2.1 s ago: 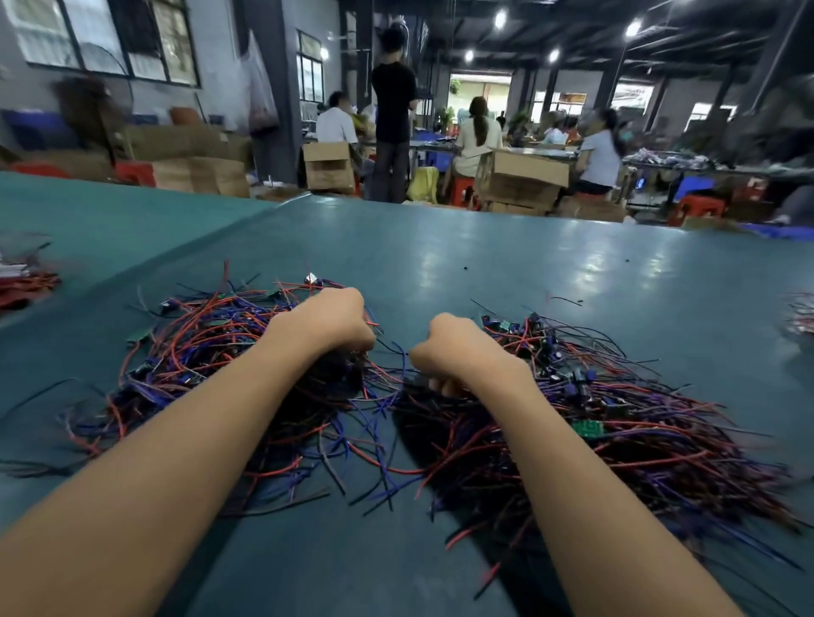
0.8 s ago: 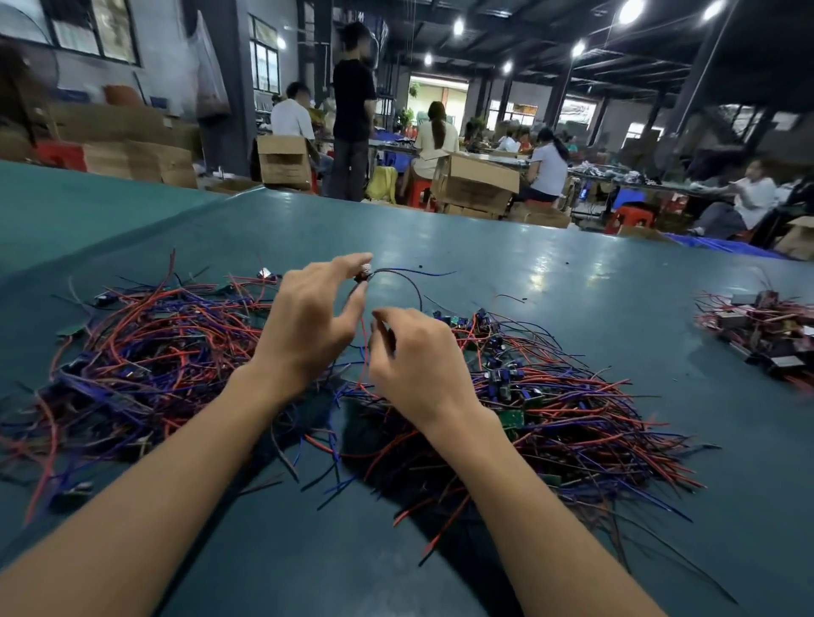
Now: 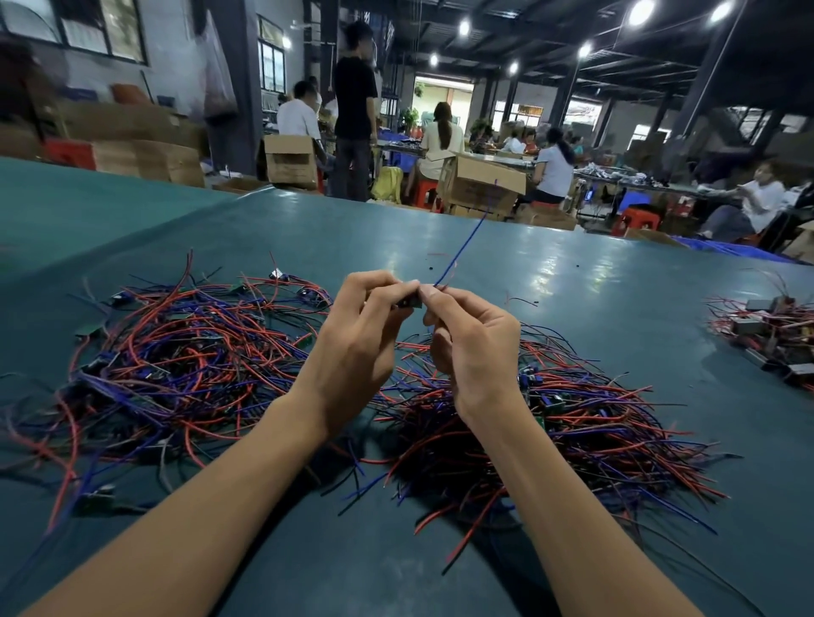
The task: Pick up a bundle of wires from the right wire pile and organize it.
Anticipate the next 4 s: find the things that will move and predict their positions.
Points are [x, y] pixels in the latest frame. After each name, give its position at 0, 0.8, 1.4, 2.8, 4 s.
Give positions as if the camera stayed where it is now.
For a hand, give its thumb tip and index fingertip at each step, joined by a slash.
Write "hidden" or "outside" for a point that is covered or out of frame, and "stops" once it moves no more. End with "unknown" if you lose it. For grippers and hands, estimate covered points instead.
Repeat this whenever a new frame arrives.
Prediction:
small circuit board with wires: [410, 300] [398, 308] [371, 303] [387, 313] [377, 293]
left hand: [398, 309]/[406, 278] [385, 318]/[392, 304] [372, 313]/[370, 306] [385, 304]/[380, 315] [364, 292]/[382, 296]
right hand: [426, 288]/[418, 294] [460, 285]/[454, 303] [509, 268]/[502, 275] [375, 323]/[360, 338] [406, 307]/[392, 300]

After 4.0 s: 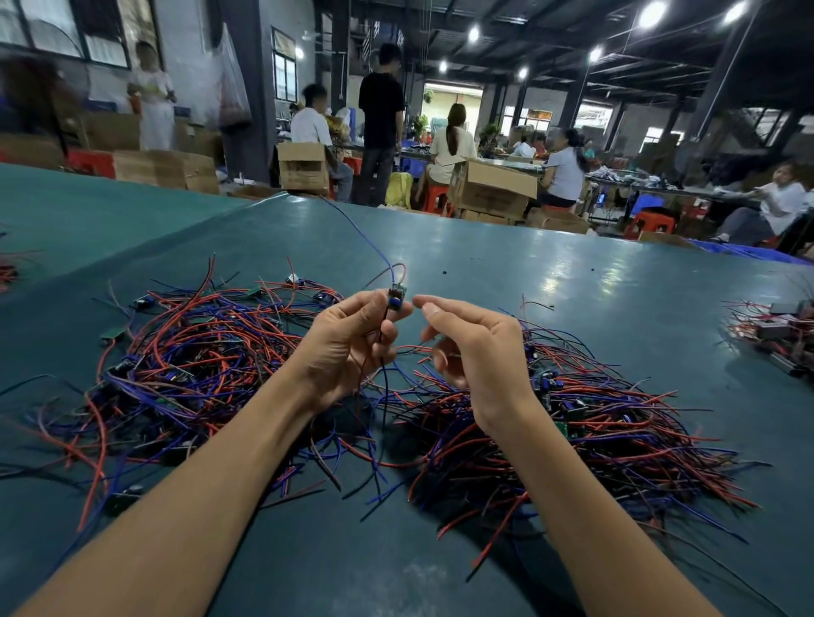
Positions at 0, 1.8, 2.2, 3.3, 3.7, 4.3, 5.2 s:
small circuit board with wires: [396, 298] hidden hidden [601, 394] stops
small circuit board with wires: [326, 299] [326, 299] [326, 299] [326, 299] [373, 228] [423, 332] [420, 360]
left hand: [386, 297]/[403, 300] [518, 408]/[530, 399] [424, 328]/[440, 331] [323, 271]/[321, 240] [372, 208]/[383, 212] [423, 322]/[428, 318] [438, 363]/[418, 371]

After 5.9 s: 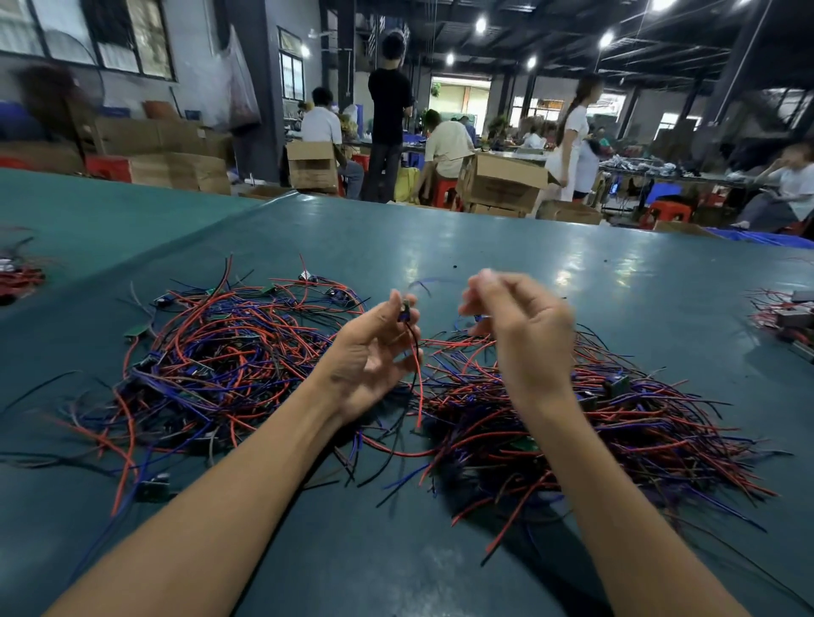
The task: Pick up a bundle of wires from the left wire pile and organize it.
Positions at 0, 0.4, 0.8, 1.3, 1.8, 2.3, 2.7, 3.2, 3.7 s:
small circuit board with wires: [404, 313] [411, 322] [402, 326] [379, 322] [392, 304] [407, 308] [413, 312] [408, 322] [580, 342]
left hand: [403, 294]/[420, 306] [416, 308]/[417, 318] [417, 306]/[413, 324] [391, 297]/[389, 319] [387, 294]/[407, 300] [405, 306]/[433, 296] [412, 303]/[422, 304] [403, 293]/[423, 308] [468, 367]/[478, 362]
right hand: [485, 277]/[469, 290] [409, 337]/[400, 341] [410, 353]/[413, 376] [393, 391]/[412, 407] [454, 302]/[471, 362] [453, 306]/[462, 361] [417, 335]/[409, 330] [404, 353]/[398, 359] [616, 355]/[609, 364]

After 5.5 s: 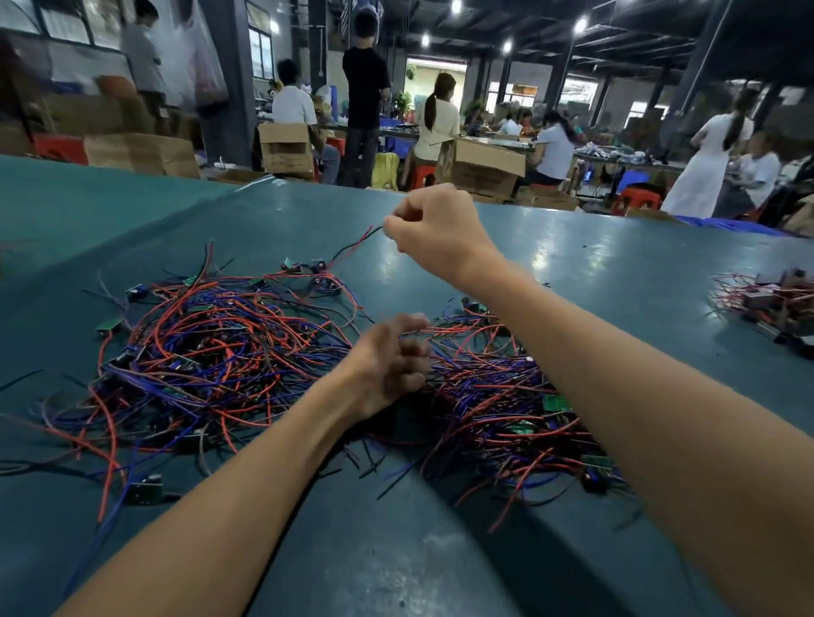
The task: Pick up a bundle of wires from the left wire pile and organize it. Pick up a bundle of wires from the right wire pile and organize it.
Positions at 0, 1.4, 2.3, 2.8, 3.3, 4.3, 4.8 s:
small circuit board with wires: [314, 267] [424, 356] [423, 359] [442, 325] [430, 330] [408, 297] [427, 301]
left hand: [426, 325]/[428, 328] [425, 309]/[424, 316] [355, 281]/[353, 282] [439, 314]/[458, 324] [433, 309]/[446, 324] [406, 297]/[445, 302] [420, 297]/[455, 301]
right hand: [399, 223]/[409, 243] [415, 346]/[420, 375] [416, 337]/[419, 369] [428, 341]/[418, 339] [427, 335]/[418, 359] [467, 313]/[466, 366] [457, 319]/[466, 370]

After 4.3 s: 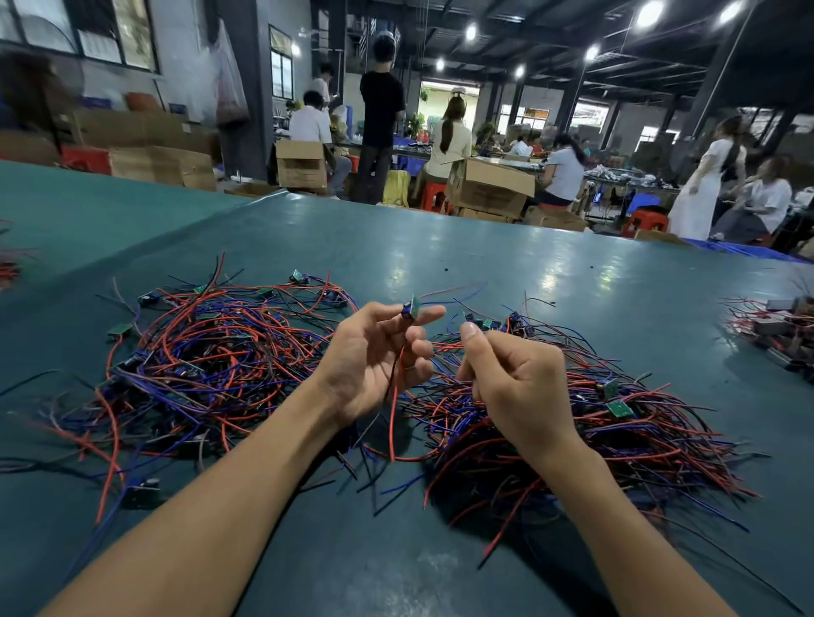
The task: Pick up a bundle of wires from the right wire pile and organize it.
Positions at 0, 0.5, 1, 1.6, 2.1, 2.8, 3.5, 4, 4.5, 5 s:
small circuit board with wires: [411, 310] [430, 315] [441, 312] [650, 349] hidden hidden hidden hidden hidden hidden
small circuit board with wires: [332, 299] [332, 299] [332, 299] [332, 299] [332, 299] [339, 304] [420, 365] [432, 368] [426, 378] [433, 390]
left hand: [409, 311]/[448, 316] [423, 310]/[457, 316] [434, 327]/[452, 299] [619, 354]/[634, 336] [500, 318]/[496, 315] [331, 316]/[336, 309] [496, 227]/[495, 223] [409, 313]/[417, 355] [424, 340]/[444, 344] [424, 357]/[443, 361]
right hand: [469, 328]/[467, 380] [458, 334]/[467, 385] [447, 345]/[465, 392] [363, 468]/[387, 470] [351, 453]/[388, 467] [347, 432]/[394, 457] [389, 370]/[397, 346] [430, 349]/[424, 317] [406, 365]/[418, 335] [404, 394]/[422, 318]

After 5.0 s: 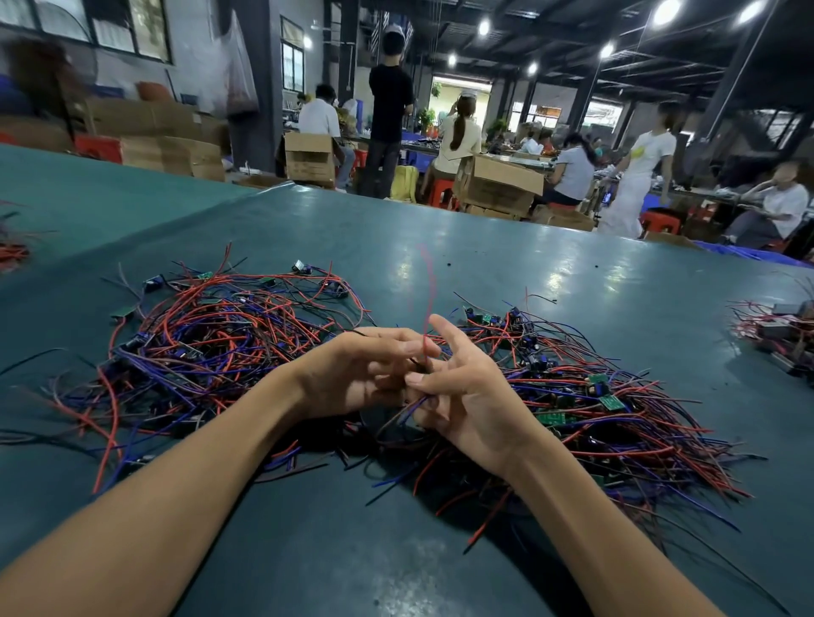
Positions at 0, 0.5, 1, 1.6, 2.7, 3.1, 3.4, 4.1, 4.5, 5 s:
small circuit board with wires: [429, 382] [421, 374] [422, 384] [415, 403] [428, 380] [403, 393] [426, 366] [439, 360] [418, 333] [422, 323]
left hand: [420, 349]/[440, 354] [405, 315]/[422, 324] [422, 331]/[440, 345] [404, 316]/[402, 342] [391, 292]/[413, 293] [383, 286]/[393, 304] [418, 306]/[444, 329] [428, 356]/[447, 336] [412, 316]/[428, 319] [417, 311]/[441, 336]
right hand: [400, 385]/[421, 310] [411, 350]/[407, 329] [410, 349]/[393, 365] [404, 368]/[394, 403] [418, 347]/[402, 377] [398, 360]/[378, 383] [418, 327]/[390, 337] [432, 324]/[408, 334] [412, 336]/[392, 341] [430, 325]/[406, 342]

